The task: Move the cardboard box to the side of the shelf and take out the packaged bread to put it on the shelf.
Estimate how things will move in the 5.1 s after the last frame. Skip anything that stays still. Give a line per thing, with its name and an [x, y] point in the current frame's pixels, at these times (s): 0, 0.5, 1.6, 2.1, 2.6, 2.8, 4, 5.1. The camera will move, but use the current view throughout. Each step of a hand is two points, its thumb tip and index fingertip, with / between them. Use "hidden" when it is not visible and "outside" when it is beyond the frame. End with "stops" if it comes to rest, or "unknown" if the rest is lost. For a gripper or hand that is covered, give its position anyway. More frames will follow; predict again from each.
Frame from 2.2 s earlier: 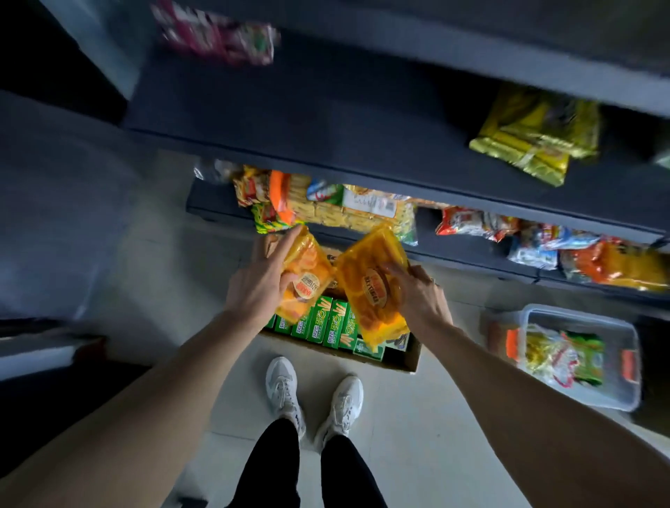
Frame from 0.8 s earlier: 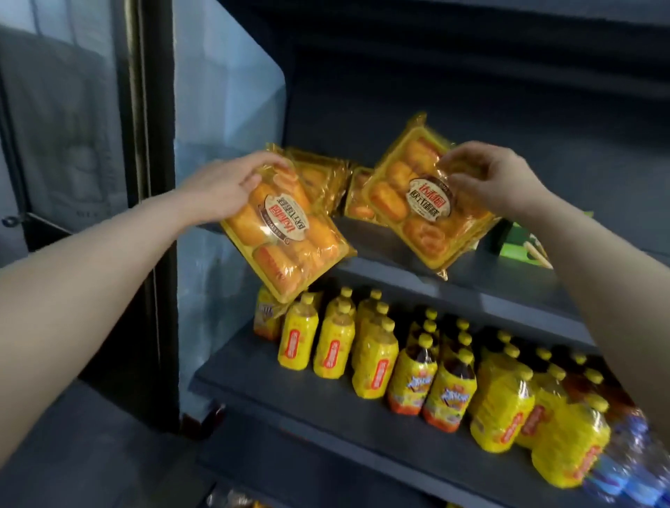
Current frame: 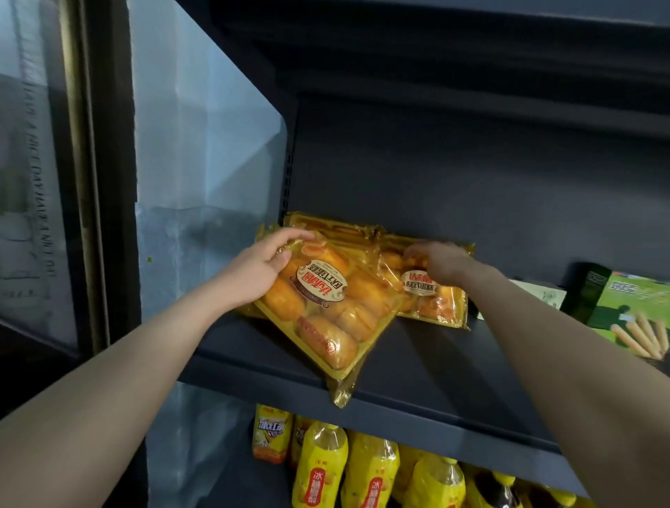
yellow packaged bread tray: [327, 299] [407, 274] [439, 271] [461, 239] [456, 298] [443, 301] [398, 273] [398, 273]
yellow packaged bread tray: [425, 286] hidden [404, 305] [404, 305] [404, 305] [404, 305] hidden hidden
left hand: [291, 247]/[319, 235] [372, 236]/[376, 199] [336, 291]/[328, 266] [448, 263]/[430, 223] [397, 282]/[400, 219] [341, 324]/[347, 253] outside outside
right hand: [434, 265]/[404, 258] [436, 260]/[431, 252] [473, 241]/[468, 233] [499, 259]/[539, 232] [474, 270]/[478, 254] [470, 270]/[468, 271] outside outside

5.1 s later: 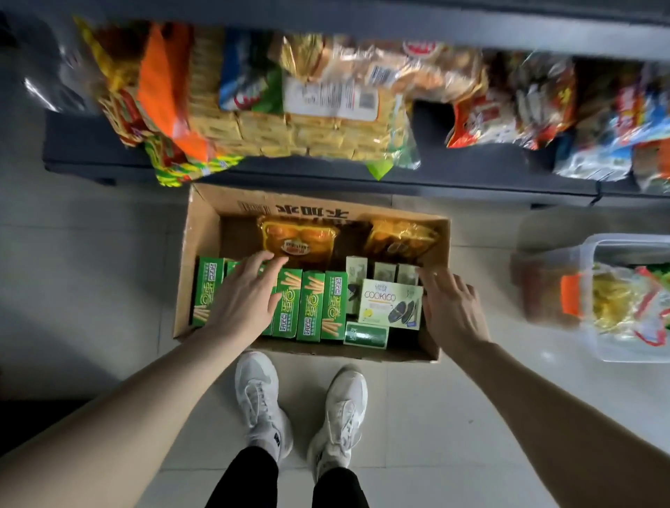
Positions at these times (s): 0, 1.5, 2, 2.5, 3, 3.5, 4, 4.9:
yellow packaged bread tray: [297, 243] [223, 219] hidden hidden hidden hidden hidden hidden
yellow packaged bread tray: [401, 240] [434, 264] hidden hidden hidden hidden hidden hidden
left hand: [276, 298]/[279, 259] [192, 197]/[169, 186] unknown
right hand: [429, 304]/[420, 272] [476, 241]/[510, 164] unknown

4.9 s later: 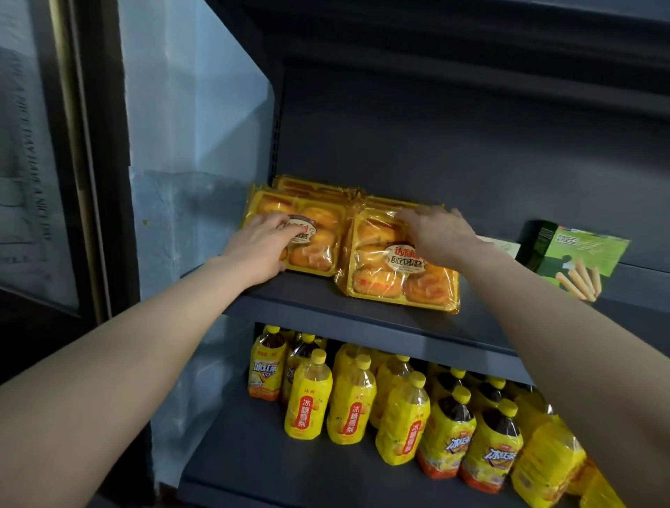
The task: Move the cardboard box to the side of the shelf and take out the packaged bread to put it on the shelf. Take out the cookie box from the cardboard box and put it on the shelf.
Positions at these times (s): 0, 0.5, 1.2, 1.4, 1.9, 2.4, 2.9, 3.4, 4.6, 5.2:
pale green Cookico cookie box: outside outside outside outside outside outside outside outside outside [651, 340]
pale green Cookico cookie box: outside outside outside outside outside outside outside outside outside [576, 466]
left hand: [284, 267]/[303, 222] [372, 288]/[373, 244] outside outside outside outside outside outside outside [581, 365]/[538, 347]
right hand: [415, 232]/[397, 215] [460, 285]/[457, 258] outside outside outside outside outside outside outside outside/[657, 291]

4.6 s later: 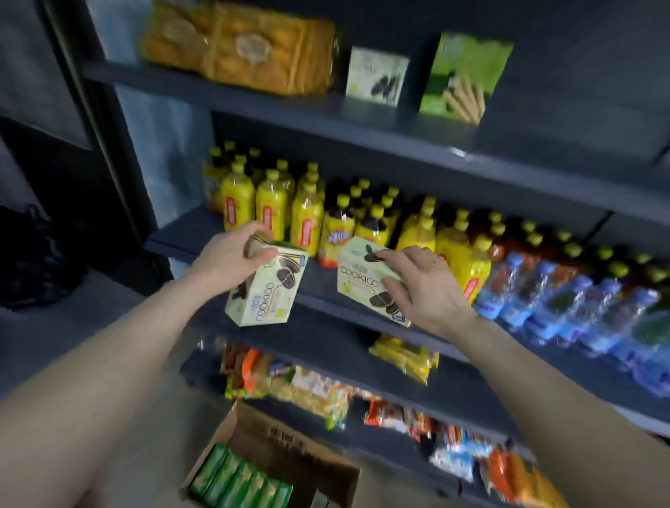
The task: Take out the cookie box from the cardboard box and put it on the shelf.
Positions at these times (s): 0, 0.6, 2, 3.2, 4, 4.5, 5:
pale green Cookico cookie box: [371, 280] [386, 94] [367, 54] stops
pale green Cookico cookie box: [268, 285] [252, 133] [370, 88] [365, 72] stops
left hand: [274, 251]/[274, 238] [251, 62]/[247, 64] [339, 106]/[338, 87] [296, 104]/[295, 82] [272, 448]/[273, 438] outside/[298, 500] outside/[324, 485]
right hand: [389, 277]/[385, 256] [400, 65]/[403, 50] [385, 96]/[393, 61] [359, 111]/[364, 84] [325, 454]/[325, 434] [326, 504]/[327, 487] outside/[329, 501]

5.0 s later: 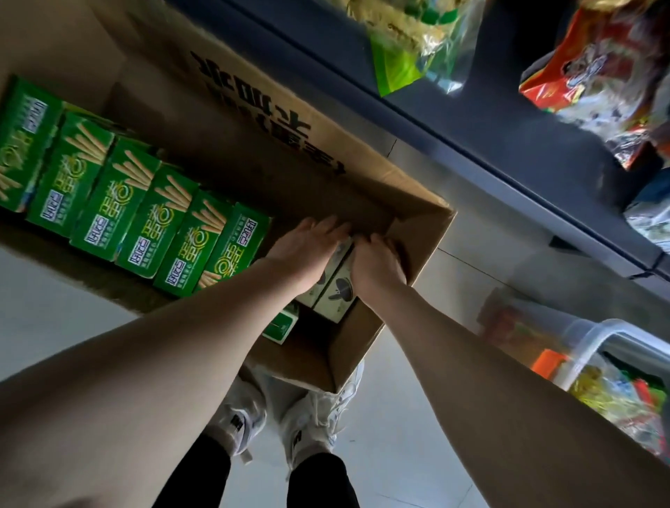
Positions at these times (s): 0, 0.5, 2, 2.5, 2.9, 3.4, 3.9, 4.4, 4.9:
pale green Cookico cookie box: [322, 279] [298, 280] hidden hidden hidden hidden hidden hidden hidden
pale green Cookico cookie box: [339, 292] [330, 307] hidden hidden hidden hidden hidden hidden hidden
left hand: [319, 263]/[350, 215] [307, 239]/[320, 217] unknown
right hand: [355, 270]/[357, 239] [339, 257]/[350, 253] unknown

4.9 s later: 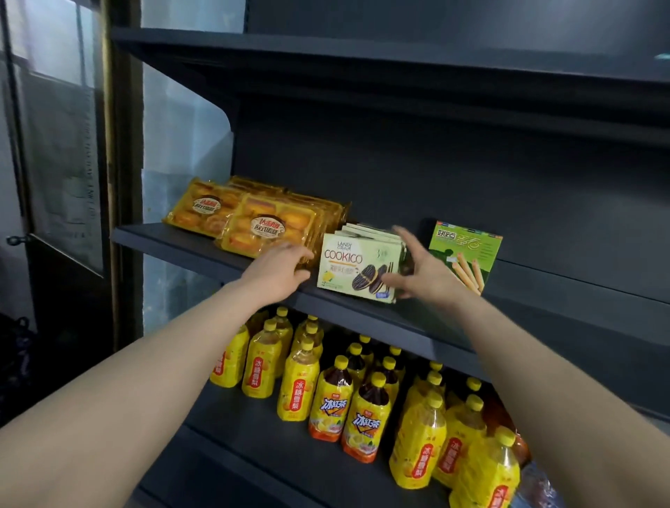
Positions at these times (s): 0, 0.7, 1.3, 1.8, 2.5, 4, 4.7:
pale green Cookico cookie box: [359, 266] [355, 282] stops
left hand: [309, 271]/[313, 252] [315, 281]/[317, 271] [252, 412]/[257, 398] outside outside outside [127, 507]/[115, 499]
right hand: [383, 281]/[389, 231] [376, 271]/[388, 245] [325, 409]/[330, 380] outside outside outside outside/[296, 495]

